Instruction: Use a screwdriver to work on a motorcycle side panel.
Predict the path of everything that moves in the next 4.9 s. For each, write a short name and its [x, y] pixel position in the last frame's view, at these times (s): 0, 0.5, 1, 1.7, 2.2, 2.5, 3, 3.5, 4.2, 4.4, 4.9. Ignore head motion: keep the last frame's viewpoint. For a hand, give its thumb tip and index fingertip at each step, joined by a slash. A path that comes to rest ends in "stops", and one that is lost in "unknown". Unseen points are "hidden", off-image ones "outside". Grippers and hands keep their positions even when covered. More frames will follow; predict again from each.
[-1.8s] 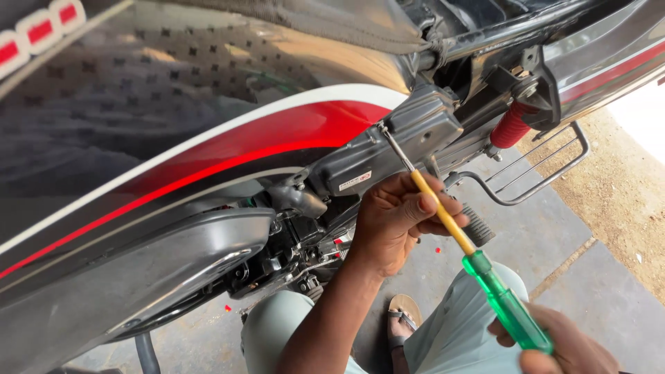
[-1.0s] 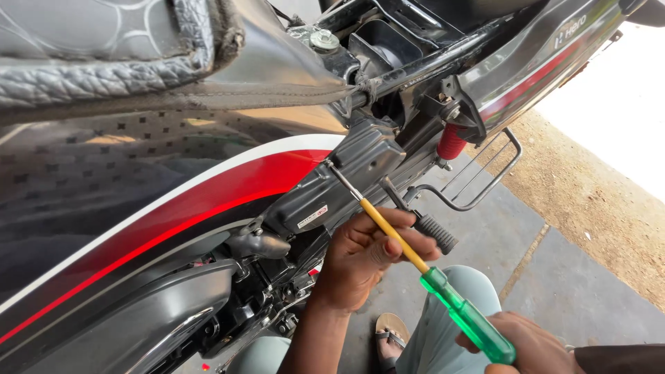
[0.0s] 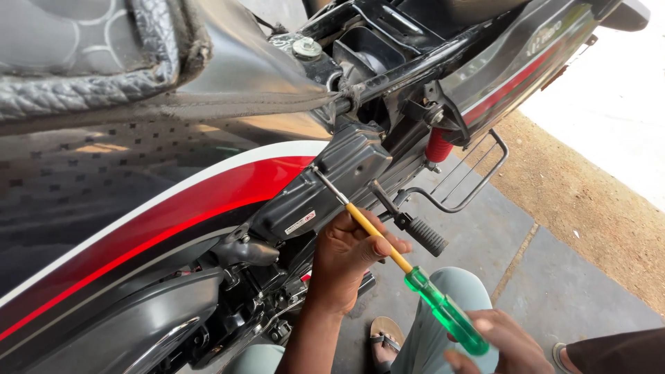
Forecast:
screwdriver with green handle and yellow shaft: [402, 264] [398, 261] [391, 259] [396, 255] [397, 256] [399, 251] [402, 246] [396, 246] [398, 240] [392, 246] [391, 247]
left hand: [383, 242]/[383, 224] [373, 233]/[384, 209] [361, 225]/[364, 208] [356, 220]/[333, 165] [357, 220]/[333, 162] [352, 213]/[337, 160] [360, 221]/[374, 194] [361, 223]/[378, 209] [356, 215]/[375, 206] [353, 215]/[370, 208] [345, 214]/[365, 204]
right hand: [459, 354]/[475, 313] [475, 335]/[458, 305] [452, 344]/[449, 299] [478, 326]/[458, 299] [455, 344]/[478, 305] [448, 351]/[474, 299] [470, 335]/[467, 295] [460, 331]/[495, 282] [477, 297]/[454, 273] [434, 322]/[465, 290] [449, 321]/[468, 289]

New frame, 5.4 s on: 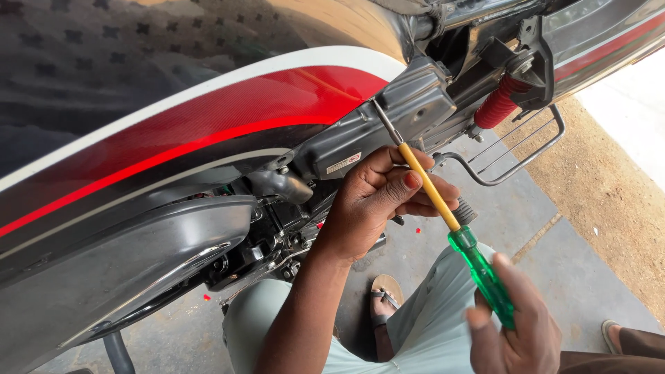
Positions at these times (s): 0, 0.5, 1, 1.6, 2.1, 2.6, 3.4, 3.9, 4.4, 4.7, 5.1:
screwdriver with green handle and yellow shaft: [449, 218] [453, 218] [454, 218] [462, 218] [452, 221] [433, 258] [362, 280] [365, 276] [375, 276] stops
left hand: [412, 173]/[430, 164] [413, 172]/[435, 158] [412, 169]/[409, 113] [419, 172]/[405, 105] [413, 178]/[403, 111] [360, 164]/[383, 154] [286, 196]/[316, 174] [288, 194]/[316, 173] [323, 224]/[336, 197] [333, 216]/[338, 208] [336, 214]/[339, 203]
right hand: [469, 304]/[507, 264] [482, 300]/[491, 270] [522, 306]/[493, 278] [541, 286]/[507, 273] [514, 317]/[489, 308] [509, 307]/[490, 285] [400, 367]/[406, 306] [409, 369]/[413, 306] [447, 363]/[417, 344] [453, 326]/[446, 308] [432, 372]/[441, 332]

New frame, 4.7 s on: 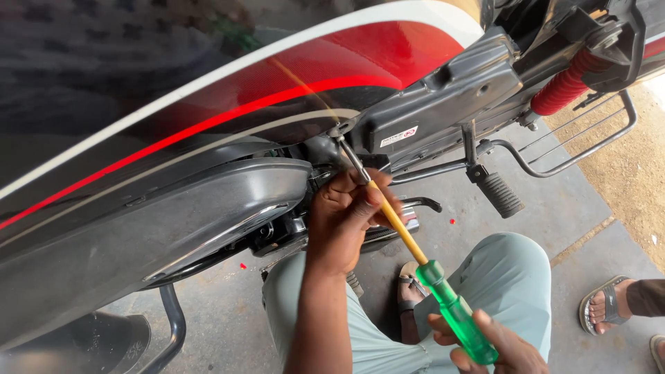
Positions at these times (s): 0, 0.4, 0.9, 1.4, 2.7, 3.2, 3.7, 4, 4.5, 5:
screwdriver with green handle and yellow shaft: [417, 252] [414, 248] [396, 254] [407, 252] [396, 247] [399, 246] [404, 249] [404, 248] [410, 248] [402, 252]
left hand: [375, 188]/[379, 181] [377, 186]/[381, 177] [376, 197]/[377, 185] [373, 200]/[395, 177] [379, 216]/[376, 209] [366, 201]/[386, 183] [358, 206]/[379, 186] [361, 201]/[386, 185] [373, 202]/[384, 185] [360, 197]/[382, 186]
right hand: [484, 310]/[477, 294] [460, 350]/[471, 316] [433, 358]/[453, 319] [453, 363]/[464, 323] [450, 318]/[445, 307] [447, 300]/[444, 311] [449, 306]/[450, 303] [448, 294]/[443, 311] [457, 283]/[441, 301] [414, 322]/[433, 288]

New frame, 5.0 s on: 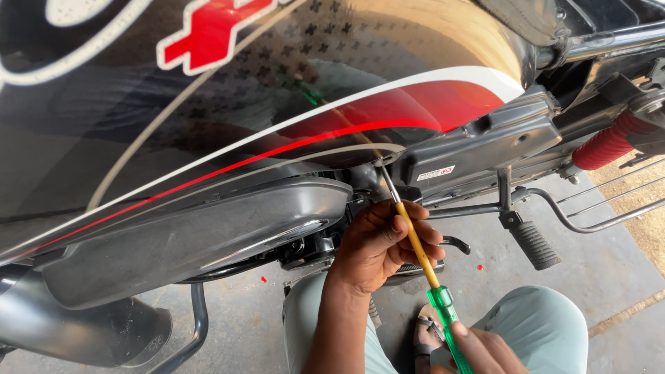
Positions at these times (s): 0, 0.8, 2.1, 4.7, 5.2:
screwdriver with green handle and yellow shaft: [432, 279] [420, 284] [416, 280] [373, 273] [378, 272]
left hand: [400, 221]/[422, 213] [390, 222]/[407, 217] [389, 220]/[404, 208] [413, 293]/[446, 288] [417, 277]/[432, 285]
right hand: [436, 355]/[459, 321] [470, 334]/[462, 319] [434, 353]/[441, 330] [371, 304]/[375, 296] [414, 313]/[410, 317]

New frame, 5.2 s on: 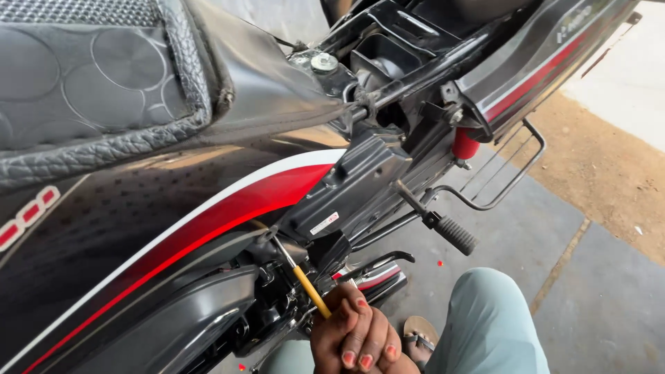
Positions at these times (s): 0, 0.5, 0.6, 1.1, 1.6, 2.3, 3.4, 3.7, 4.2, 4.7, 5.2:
screwdriver with green handle and yellow shaft: [324, 310] [334, 314] [332, 314] [344, 331] [350, 321] [341, 318] [386, 288] [378, 284] stops
left hand: [341, 303]/[358, 305] [320, 285]/[360, 262] [307, 288]/[355, 262] outside [374, 354]/[381, 345] [329, 331]/[380, 319] [339, 247]/[342, 224] [330, 245]/[337, 225] stops
right hand: [380, 332]/[377, 338] outside/[349, 322] outside/[359, 323] outside [410, 327]/[431, 324] [386, 370]/[377, 333] [414, 322]/[408, 295] [401, 312]/[395, 289] [399, 314]/[394, 291] [397, 319]/[395, 289] [393, 329]/[390, 295]

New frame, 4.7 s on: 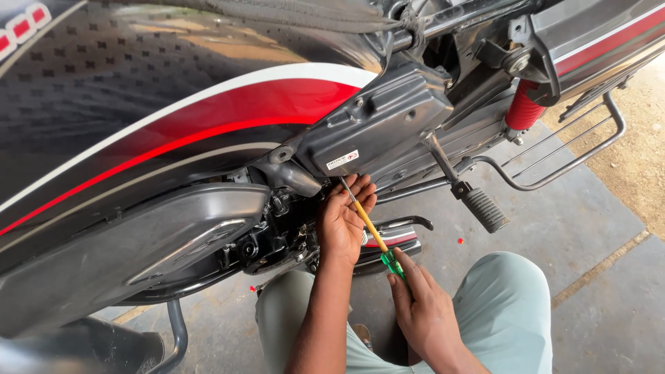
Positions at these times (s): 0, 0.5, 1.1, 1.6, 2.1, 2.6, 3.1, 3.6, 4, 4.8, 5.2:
screwdriver with green handle and yellow shaft: [378, 239] [378, 242] [378, 243] [374, 243] [369, 246] [368, 243] [421, 295] [566, 306] [506, 236] [415, 245] [417, 242]
left hand: [342, 192]/[355, 175] [341, 192]/[354, 175] [340, 193]/[352, 177] [340, 193]/[354, 177] [366, 251]/[403, 247] [394, 235]/[408, 231] [376, 235]/[385, 222] [449, 256]/[449, 228] [421, 197]/[421, 180] [379, 193]/[388, 184] [437, 241]/[469, 248]
right hand: [392, 278]/[397, 250] [386, 286]/[390, 253] [388, 282]/[395, 251] [386, 279]/[388, 250] [380, 285]/[379, 258] [384, 277]/[378, 265] [438, 338]/[443, 308] [650, 368]/outside [557, 261]/[580, 252] [435, 293]/[427, 266] [431, 291]/[427, 260]

